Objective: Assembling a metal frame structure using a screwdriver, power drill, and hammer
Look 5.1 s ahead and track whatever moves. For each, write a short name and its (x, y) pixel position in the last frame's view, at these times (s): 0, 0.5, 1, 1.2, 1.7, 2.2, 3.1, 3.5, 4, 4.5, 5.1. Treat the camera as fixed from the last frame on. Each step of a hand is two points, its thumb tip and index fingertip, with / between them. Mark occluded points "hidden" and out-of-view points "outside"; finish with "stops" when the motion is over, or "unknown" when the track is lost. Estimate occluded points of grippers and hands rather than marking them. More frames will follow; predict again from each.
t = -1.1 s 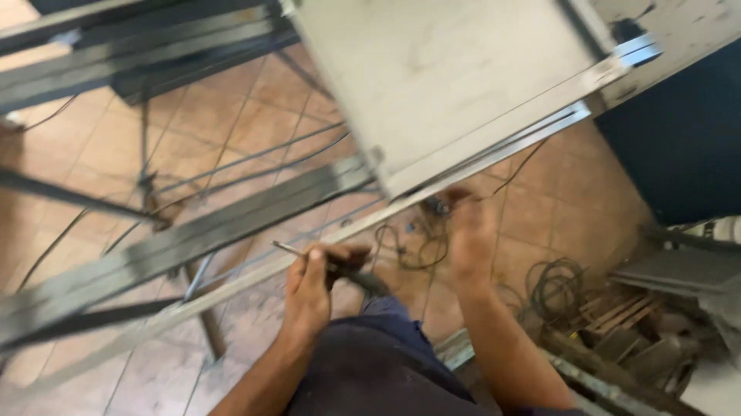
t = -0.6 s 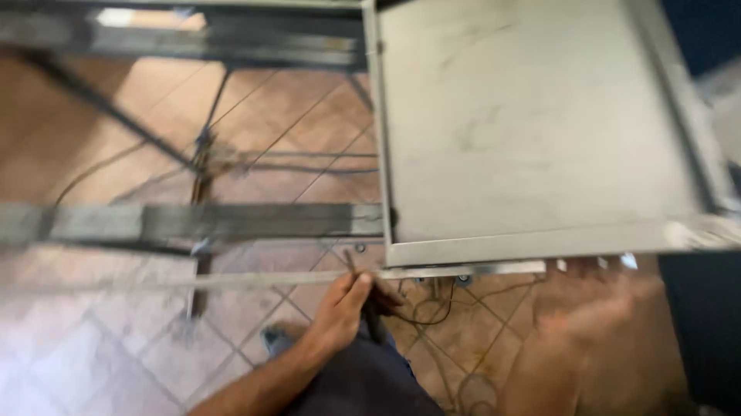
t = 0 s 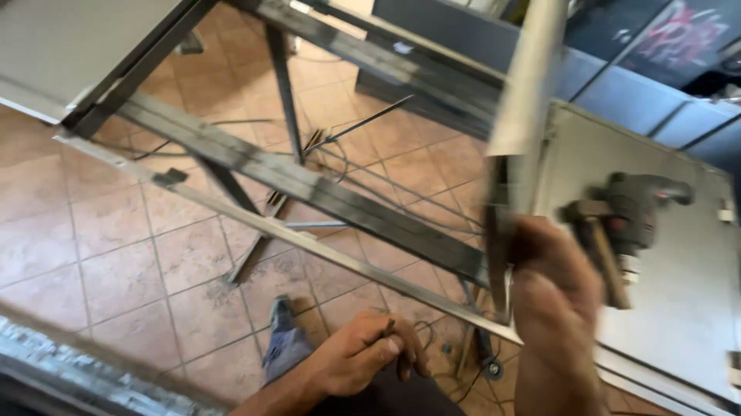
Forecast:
black-handled screwdriver: (388, 332) (251, 252) (269, 255) (266, 254) (215, 199) (34, 120) (95, 181) (188, 254) (203, 281) (211, 313) (299, 342)
hinged steel door panel: (521, 150) (429, 157) (430, 166) stops
hinged steel door panel: (70, 46) (70, 46) (70, 46) (70, 46) (70, 46) (80, 18) outside (241, 55) (253, 78) (271, 92) (271, 92)
left hand: (403, 334)/(418, 360) (247, 249)/(266, 283) (266, 253)/(278, 284) (269, 247)/(282, 266) (129, 175)/(150, 170) outside outside (180, 160)/(191, 141) (233, 199)/(243, 187) (223, 260)/(244, 223) (281, 332)/(291, 337)
right hand: (531, 285)/(520, 223) (325, 242)/(327, 222) (295, 273)/(312, 231) (290, 265)/(303, 229) (210, 223)/(205, 217) (3, 130)/(42, 143) (60, 189)/(89, 180) (161, 267)/(167, 267) (181, 296)/(192, 294) (185, 328)/(202, 323) (282, 363)/(287, 356)

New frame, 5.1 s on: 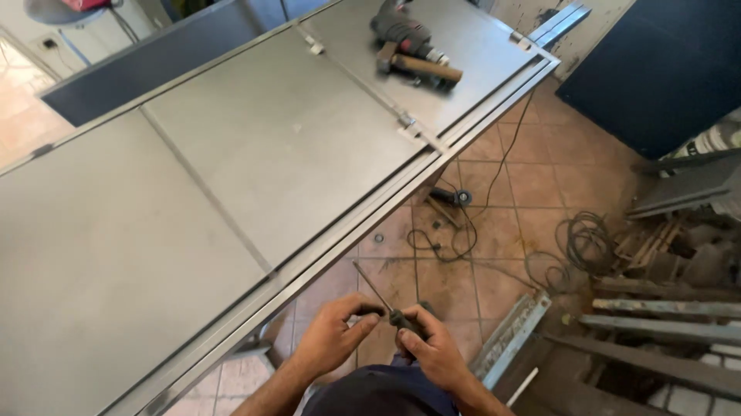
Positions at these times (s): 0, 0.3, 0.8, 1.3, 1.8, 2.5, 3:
black-handled screwdriver: (390, 310) (458, 238) (484, 160) (468, 105) (411, 160) outside outside
small metal screw: (409, 81) (409, 81) hidden hidden hidden outside outside
left hand: (376, 316)/(384, 311) (454, 225)/(452, 225) (412, 94)/(419, 81) (400, 89)/(394, 96) (388, 189)/(389, 187) outside outside
right hand: (401, 329)/(396, 326) (469, 254)/(464, 252) (494, 169)/(487, 168) (481, 115)/(474, 116) (418, 171)/(420, 176) outside outside

